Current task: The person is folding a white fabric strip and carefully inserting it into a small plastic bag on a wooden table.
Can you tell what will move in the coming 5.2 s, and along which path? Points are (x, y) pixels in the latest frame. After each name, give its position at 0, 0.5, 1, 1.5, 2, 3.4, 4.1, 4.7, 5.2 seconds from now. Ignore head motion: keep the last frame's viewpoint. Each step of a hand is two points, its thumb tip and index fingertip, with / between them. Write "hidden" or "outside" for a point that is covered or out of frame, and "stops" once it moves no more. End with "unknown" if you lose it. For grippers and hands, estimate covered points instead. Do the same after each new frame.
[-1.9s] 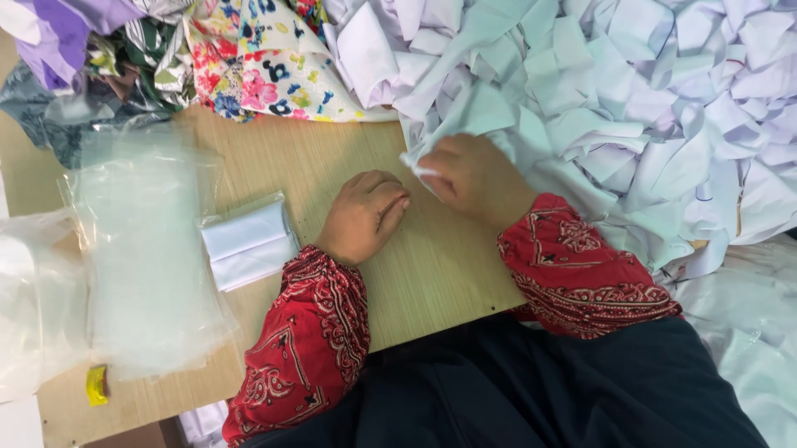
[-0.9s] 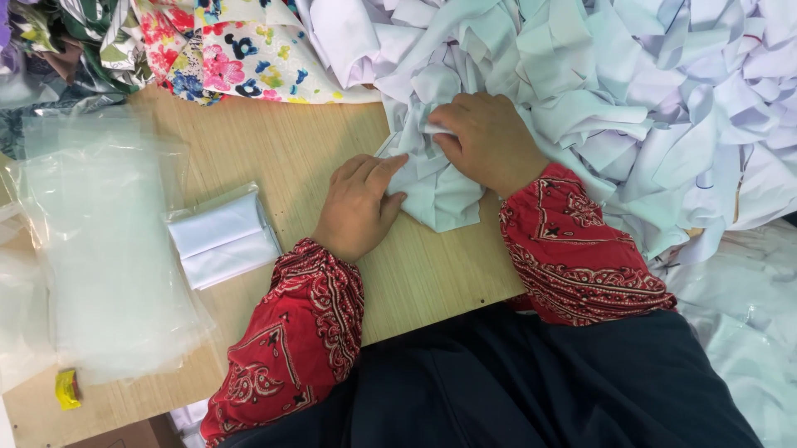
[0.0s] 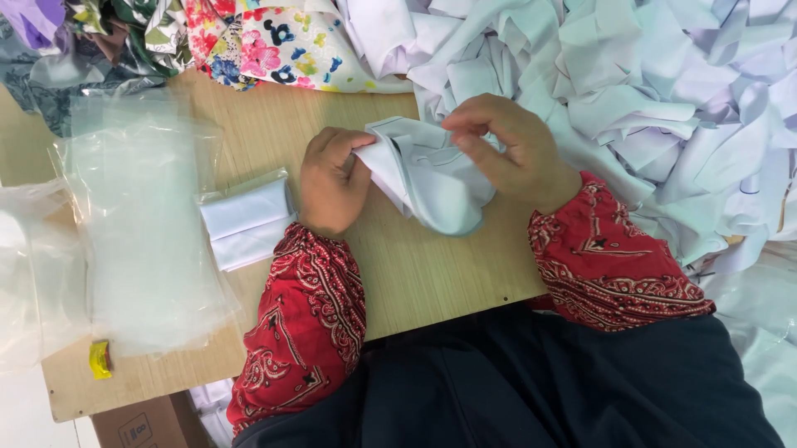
white fabric strip with black trim: (417, 177) (398, 182) (369, 173) (395, 191) (446, 127) (340, 166) (342, 185) (367, 167) (374, 167)
left hand: (365, 149)/(373, 139) (338, 143)/(351, 140) (332, 149)/(336, 134) (374, 159)/(383, 150) (399, 181)/(400, 172) (282, 137)/(272, 109) (270, 137)/(259, 108) (293, 120)/(242, 90) (439, 258)/(431, 231)
right hand: (464, 140)/(449, 126) (418, 175)/(402, 142) (466, 108)/(464, 77) (415, 183)/(415, 156) (498, 100)/(501, 106) (418, 202)/(424, 196) (399, 210)/(412, 178) (425, 184)/(454, 185) (435, 182)/(440, 167)

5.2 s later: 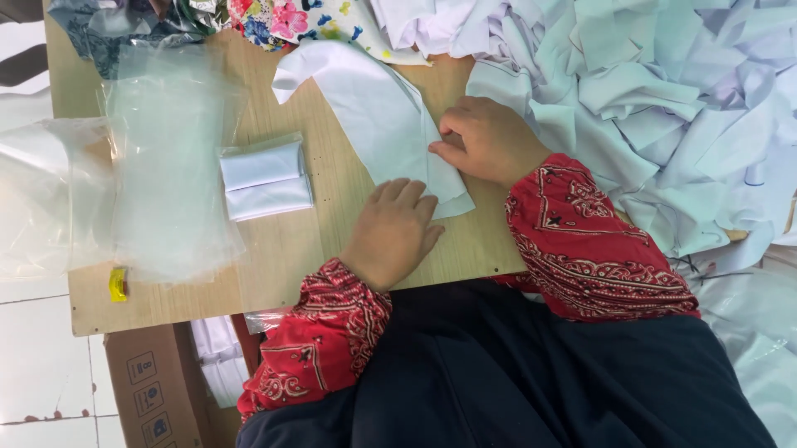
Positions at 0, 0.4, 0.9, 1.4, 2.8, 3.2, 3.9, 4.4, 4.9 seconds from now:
white fabric strip with black trim: (380, 124) (388, 128) (383, 130) (372, 165) (384, 205) (407, 208) (400, 183) (391, 184) (366, 214)
plain white fabric strip: hidden hidden (452, 144) (429, 193) hidden (461, 232) (449, 162) (471, 116) (437, 135)
left hand: (436, 224)/(431, 197) (445, 233)/(435, 200) (431, 205)/(427, 193) (347, 229)/(356, 228) (422, 310)/(418, 306) (390, 193)/(387, 177) (347, 87)/(348, 89) (320, 73)/(323, 77) (421, 131)/(411, 91)
right hand: (438, 149)/(444, 135) (454, 134)/(451, 135) (477, 184)/(472, 178) (466, 230)/(469, 231) (382, 103)/(388, 98) (398, 98)/(406, 99) (428, 55)/(437, 60) outside (446, 59)/(464, 60)

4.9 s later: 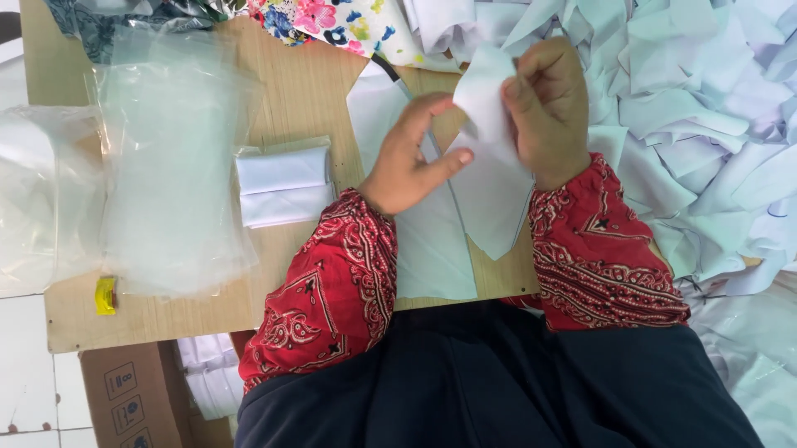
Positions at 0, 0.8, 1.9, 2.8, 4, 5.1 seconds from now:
plain white fabric strip: (489, 156) (408, 136) (422, 214) (424, 214) (423, 193) (417, 190)
left hand: (465, 148)/(457, 104) (337, 97)/(346, 88) (407, 112)/(418, 84) (372, 150)/(410, 162) (348, 113)/(355, 84) (376, 118)/(370, 112)
right hand: (511, 78)/(525, 79) (484, 221)/(485, 201) (442, 196)/(449, 164) (474, 120)/(443, 132) (410, 111)/(414, 110) (476, 260)/(482, 239)

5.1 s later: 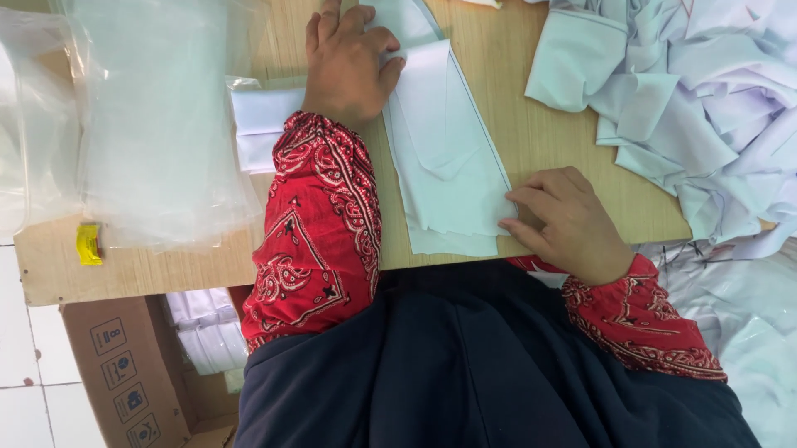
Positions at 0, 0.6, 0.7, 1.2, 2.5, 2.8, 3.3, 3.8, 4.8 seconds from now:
plain white fabric strip: (442, 143) (453, 142) (453, 143) (463, 141) (443, 150) (455, 139) (463, 135) (452, 147) (434, 147)
left hand: (399, 60)/(391, 53) (402, 63)/(398, 57) (401, 62)/(397, 56) (421, 97)/(415, 74) (433, 240)/(436, 229) (443, 229)/(447, 215) (481, 233)/(479, 197) (419, 161)/(422, 144) (405, 73)/(404, 60)
right hand: (503, 221)/(510, 198) (524, 202)/(526, 203) (524, 201)/(526, 201) (530, 197)/(531, 186) (462, 237)/(458, 234) (499, 223)/(517, 203) (508, 207)/(528, 211) (466, 231)/(470, 231) (462, 236)/(460, 229)

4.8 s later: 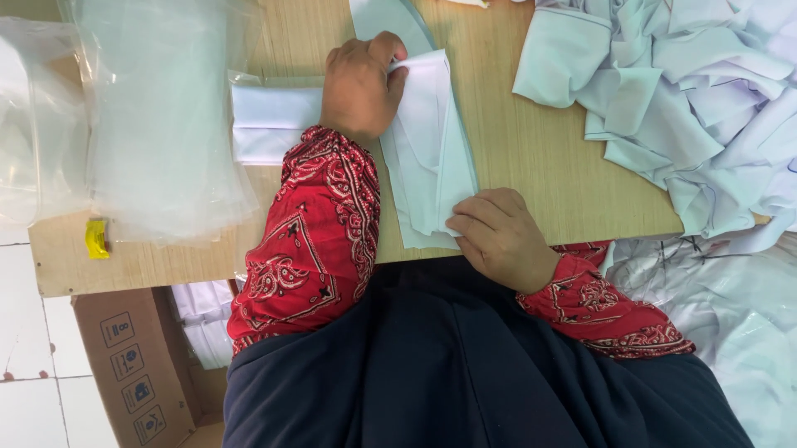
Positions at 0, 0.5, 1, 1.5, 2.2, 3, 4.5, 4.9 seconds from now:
white fabric strip with black trim: (392, 25) (392, 25) (392, 25) (392, 25) (392, 25) (412, 89) (430, 144) (435, 151)
plain white fabric strip: (426, 143) (436, 174) (436, 169) (424, 139) (432, 147) (443, 200) stops
left hand: (398, 72)/(397, 59) (454, 121)/(460, 97) (450, 143)/(442, 79) (451, 239)/(459, 209) (457, 158)/(446, 90) (457, 162)/(449, 88) (395, 111)/(391, 86) (424, 124)/(423, 95)
right hand: (453, 229)/(450, 222) (446, 233)/(444, 229) (450, 258)/(448, 241) (452, 264)/(451, 245) (461, 191)/(454, 179) outside (458, 74)/(455, 81) (449, 78)/(446, 77)

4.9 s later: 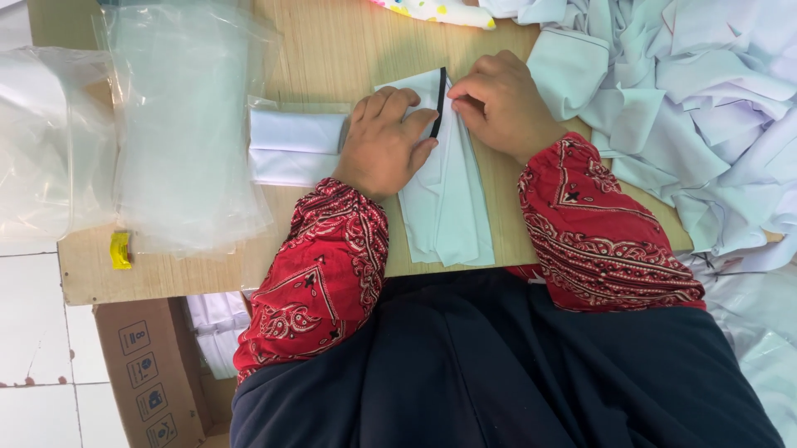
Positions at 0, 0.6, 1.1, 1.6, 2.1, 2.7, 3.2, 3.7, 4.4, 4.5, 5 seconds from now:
left hand: (431, 142)/(430, 116) (407, 95)/(402, 80) (409, 102)/(411, 94) (410, 99)/(410, 91) (422, 91)/(421, 85) (460, 152)/(462, 120) (454, 152)/(446, 120) (413, 131)/(414, 113) (422, 127)/(416, 115) (422, 123)/(418, 113) (419, 116)/(421, 106)
right hand: (456, 99)/(452, 99) (448, 106)/(455, 97) (449, 108)/(447, 61) (447, 110)/(445, 75) (451, 94)/(448, 69) (450, 79)/(445, 78) (457, 106)/(452, 106) (458, 123)/(457, 123) (458, 117)/(449, 100) (459, 115)/(451, 97) (460, 105)/(460, 105)

